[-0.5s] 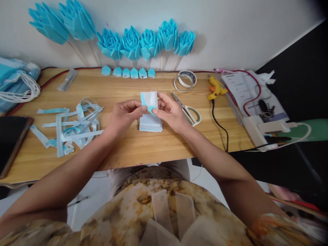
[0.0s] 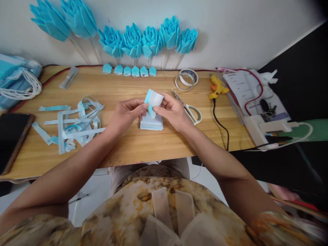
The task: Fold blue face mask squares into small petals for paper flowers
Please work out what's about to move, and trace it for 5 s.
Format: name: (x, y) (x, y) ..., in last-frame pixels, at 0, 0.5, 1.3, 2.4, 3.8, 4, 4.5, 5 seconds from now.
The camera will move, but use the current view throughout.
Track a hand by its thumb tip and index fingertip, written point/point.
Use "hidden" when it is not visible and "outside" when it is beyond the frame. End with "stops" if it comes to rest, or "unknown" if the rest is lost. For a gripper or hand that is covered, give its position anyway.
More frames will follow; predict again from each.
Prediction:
blue face mask square (petal): (153, 102) (154, 110) (152, 112) (156, 105) (154, 106) (153, 108) (148, 101) (149, 102)
left hand: (149, 105)/(147, 112) (152, 111)/(148, 119) (151, 107)/(146, 117) (148, 105)/(149, 112) (151, 105)/(147, 114) (155, 109)/(148, 117) (148, 103)/(143, 113) (150, 106)/(145, 115)
right hand: (152, 109)/(150, 94) (153, 107)/(153, 103) (156, 110)/(151, 110) (155, 105)/(159, 109) (152, 108)/(159, 114) (151, 110)/(160, 115) (154, 109)/(149, 107) (153, 107)/(153, 108)

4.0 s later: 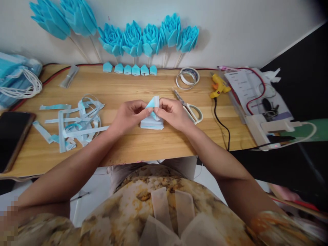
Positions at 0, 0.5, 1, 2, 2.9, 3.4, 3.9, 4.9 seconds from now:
blue face mask square (petal): (153, 107) (148, 100) (149, 101) (151, 104) (151, 111) (151, 111) (150, 107) (149, 107)
left hand: (155, 108)/(148, 116) (148, 102)/(143, 112) (150, 105)/(145, 114) (155, 111)/(147, 118) (156, 113)/(147, 116) (157, 109)/(147, 115) (154, 107)/(147, 113) (152, 110)/(147, 115)
right hand: (151, 109)/(160, 114) (154, 108)/(149, 106) (153, 106)/(154, 107) (151, 109)/(150, 106) (155, 108)/(147, 109) (157, 107)/(146, 108) (162, 97)/(155, 97) (153, 108)/(155, 110)

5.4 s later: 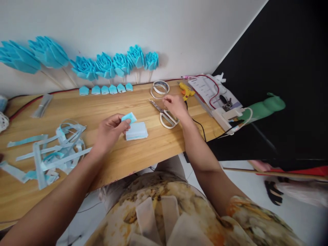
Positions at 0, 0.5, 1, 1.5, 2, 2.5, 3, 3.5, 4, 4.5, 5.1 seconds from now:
right hand: (163, 100)/(161, 102) (159, 104)/(158, 106) (149, 104)/(145, 106) (134, 119)/(128, 118) (134, 119)/(128, 119) (134, 118)/(129, 119) (133, 127)/(127, 121) (131, 118)/(122, 111) (129, 115)/(120, 106) (132, 115)/(126, 106) (130, 117)/(125, 109)

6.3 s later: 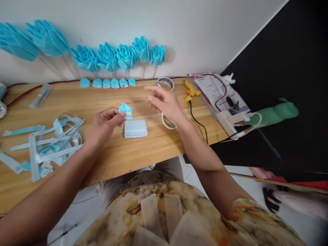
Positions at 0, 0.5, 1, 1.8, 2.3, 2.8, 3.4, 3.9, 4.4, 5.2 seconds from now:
blue face mask square (petal): (126, 111) (129, 112) (129, 113) (129, 113) (130, 114) (131, 114) (175, 137) (176, 132) (160, 120) (128, 114)
left hand: (126, 114)/(122, 121) (129, 116)/(127, 121) (130, 117)/(128, 122) (129, 116)/(127, 122) (130, 116)/(128, 123) (130, 117)/(129, 123) (170, 139)/(170, 142) (173, 131)/(172, 134) (157, 123)/(156, 127) (128, 115)/(127, 124)
right hand: (146, 99)/(142, 91) (157, 103)/(156, 104) (153, 99)/(152, 99) (156, 94)/(154, 96) (153, 102)/(152, 103) (156, 96)/(155, 98) (167, 101)/(166, 100) (164, 102)/(162, 101) (165, 99)/(163, 100) (136, 111)/(133, 113)

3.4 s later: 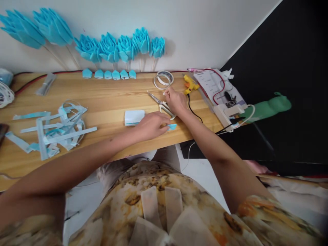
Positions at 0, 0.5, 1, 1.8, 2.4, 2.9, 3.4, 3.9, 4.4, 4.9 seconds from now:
blue face mask square (petal): (172, 126) (174, 123) (159, 108) (129, 101) (128, 103) (130, 101) (130, 105) (134, 102) (130, 99) (131, 100)
left hand: (168, 127)/(168, 131) (171, 121)/(170, 125) (156, 111)/(155, 115) (128, 103)/(128, 112) (129, 102)/(130, 109) (130, 102)/(130, 110) (135, 105)/(131, 109) (133, 104)/(131, 108) (128, 102)/(127, 105) (135, 104)/(131, 107)
right hand: (166, 93)/(166, 93) (164, 94)/(162, 94) (165, 92)/(163, 93) (137, 99)/(133, 100) (137, 101)/(131, 101) (139, 95)/(131, 86) (136, 100)/(128, 91) (137, 97)/(132, 88) (134, 102)/(130, 85) (135, 104)/(129, 87)

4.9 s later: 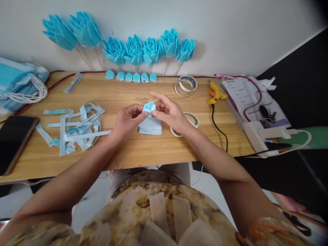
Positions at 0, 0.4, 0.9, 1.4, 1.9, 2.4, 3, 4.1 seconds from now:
blue face mask square (petal): (149, 108) (150, 109) (148, 107) (149, 106) (148, 108) (150, 104) (149, 107) (166, 82)
left hand: (153, 113)/(147, 115) (152, 115)/(148, 117) (147, 110)/(143, 115) (145, 107)/(141, 109) (147, 113)/(148, 114) (145, 110)/(146, 112) (147, 109)/(143, 119) (148, 110)/(148, 113)
right hand: (152, 112)/(149, 93) (155, 106)/(150, 92) (152, 111)/(148, 96) (153, 110)/(151, 94) (154, 113)/(147, 97) (155, 109)/(151, 92) (156, 108)/(151, 92) (171, 79)/(168, 80)

